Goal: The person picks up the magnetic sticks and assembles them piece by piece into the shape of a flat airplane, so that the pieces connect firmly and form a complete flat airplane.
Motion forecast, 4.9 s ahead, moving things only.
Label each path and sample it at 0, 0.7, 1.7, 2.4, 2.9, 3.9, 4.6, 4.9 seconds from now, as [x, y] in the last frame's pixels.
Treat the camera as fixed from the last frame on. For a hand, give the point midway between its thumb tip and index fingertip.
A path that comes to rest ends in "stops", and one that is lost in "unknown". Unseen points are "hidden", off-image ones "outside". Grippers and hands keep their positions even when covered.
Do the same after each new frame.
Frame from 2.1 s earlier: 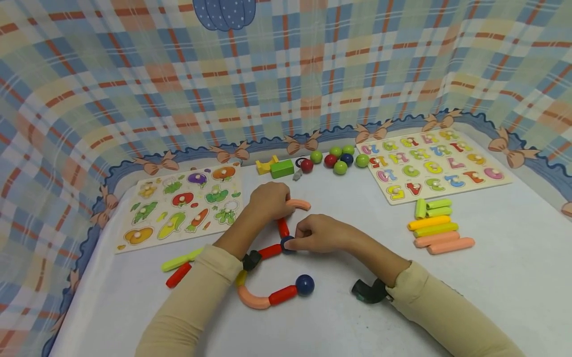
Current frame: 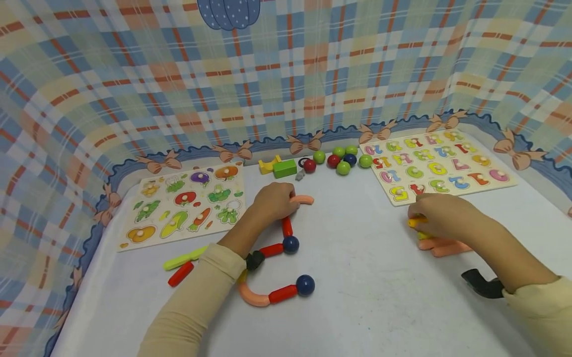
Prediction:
orange long magnetic stick: [424, 221] [355, 233] [354, 232] [354, 232] [354, 232] [327, 221] stops
blue magnetic ball: [350, 160] [350, 160] [348, 158] [343, 200] [318, 201] [316, 196] stops
right hand: [409, 226] [340, 222] [352, 160] [343, 199] [319, 200] [327, 225] [325, 219] [325, 220]

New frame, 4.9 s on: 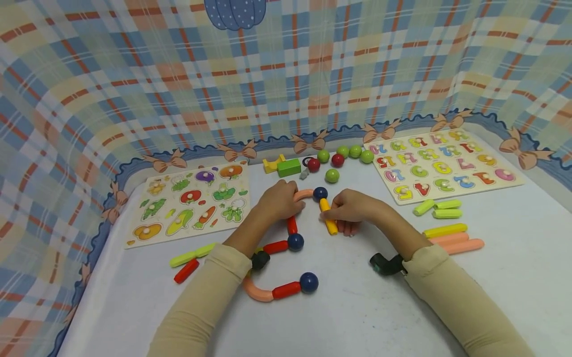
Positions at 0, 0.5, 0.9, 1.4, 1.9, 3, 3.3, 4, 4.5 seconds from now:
red short magnetic stick: [186, 271] [186, 271] [186, 271] [186, 271] hidden [189, 257] [205, 251] [318, 313] [318, 304]
left hand: [302, 200] [301, 206] [277, 221] [200, 313] [209, 279] [194, 262] [218, 249] [327, 332] [328, 324]

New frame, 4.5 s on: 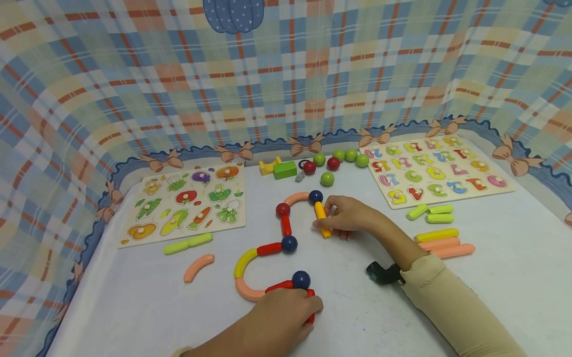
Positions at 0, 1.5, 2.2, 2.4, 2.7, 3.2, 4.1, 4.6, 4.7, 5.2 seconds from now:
red magnetic ball: [333, 164] [333, 164] [333, 164] [332, 164] [332, 165] [340, 187] [358, 235] [337, 353] [334, 352] [322, 350]
left hand: [320, 326] [314, 312] [311, 312] [310, 314] [308, 312] [303, 321] [307, 315] stops
right hand: [322, 221] [323, 219] [336, 167] [333, 170] [333, 173] [339, 173] [352, 240] outside outside [304, 355]

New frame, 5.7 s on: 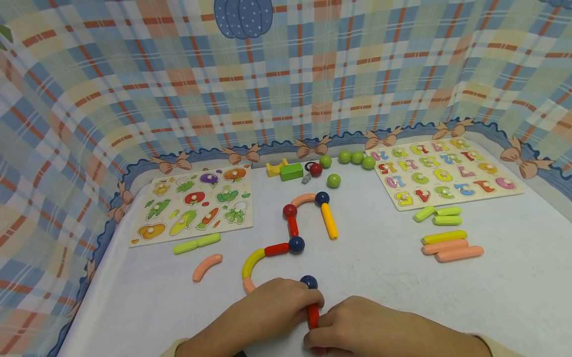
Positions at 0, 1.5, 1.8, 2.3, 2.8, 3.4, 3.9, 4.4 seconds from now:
red short magnetic stick: [313, 312] [305, 304] stops
pink curved magnetic stick: [206, 265] [205, 264] [230, 269] [335, 347] [351, 349] [352, 349] [357, 351] [357, 350]
left hand: [319, 311] [213, 265] [238, 270] [336, 351] outside outside stops
right hand: [316, 353] [357, 261] [358, 224] [337, 176] [324, 173] [314, 170] [314, 174] [314, 166]

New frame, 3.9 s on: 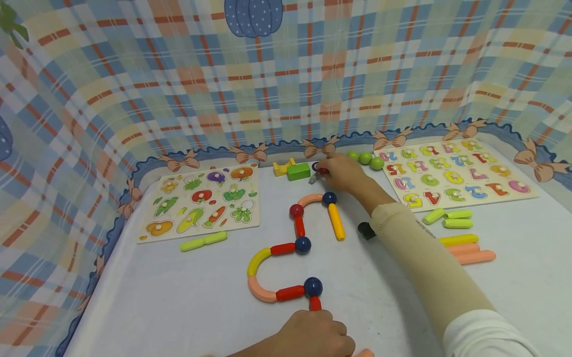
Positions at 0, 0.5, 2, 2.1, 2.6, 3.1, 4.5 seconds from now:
red magnetic ball: [323, 170] [323, 163] [364, 322] [361, 320] [356, 318] stops
pink curved magnetic stick: [365, 354] [364, 353] [346, 342] [342, 338] [335, 341] [331, 333] [331, 336]
magnetic stick and ball airplane assembly: [282, 249] [282, 249] [279, 244] [277, 243] [276, 241] [275, 237] [277, 236]
left hand: outside outside [339, 346] [335, 343] [326, 345] [326, 340] [219, 242]
right hand: [321, 174] [322, 166] [354, 338] [351, 333] [343, 284] [330, 230] [331, 224]

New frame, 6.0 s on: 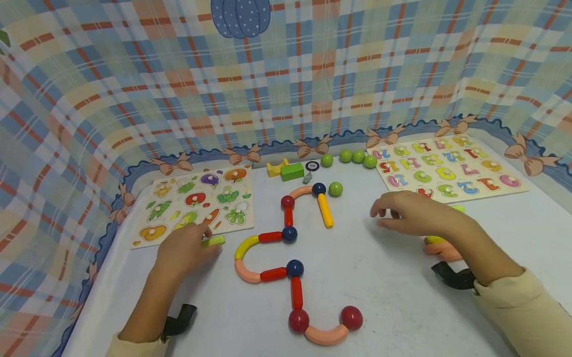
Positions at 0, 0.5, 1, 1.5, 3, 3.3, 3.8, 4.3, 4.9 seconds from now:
pink curved magnetic stick: [326, 336] [326, 336] [339, 337] hidden hidden hidden [334, 343] hidden hidden
yellow long magnetic stick: [433, 239] [433, 239] [421, 231] [352, 263] [344, 287] stops
green magnetic ball: [335, 188] [335, 188] [335, 188] [335, 188] [335, 188] [335, 188] [334, 190] [343, 212] [336, 256]
left hand: [221, 243] [294, 280] [347, 347] [351, 354] [356, 341] [356, 340] [357, 312] [361, 318] [360, 322]
right hand: [374, 222] [421, 237] [415, 238] [349, 240] [339, 266] [341, 238] [336, 187] [347, 211] [339, 249]

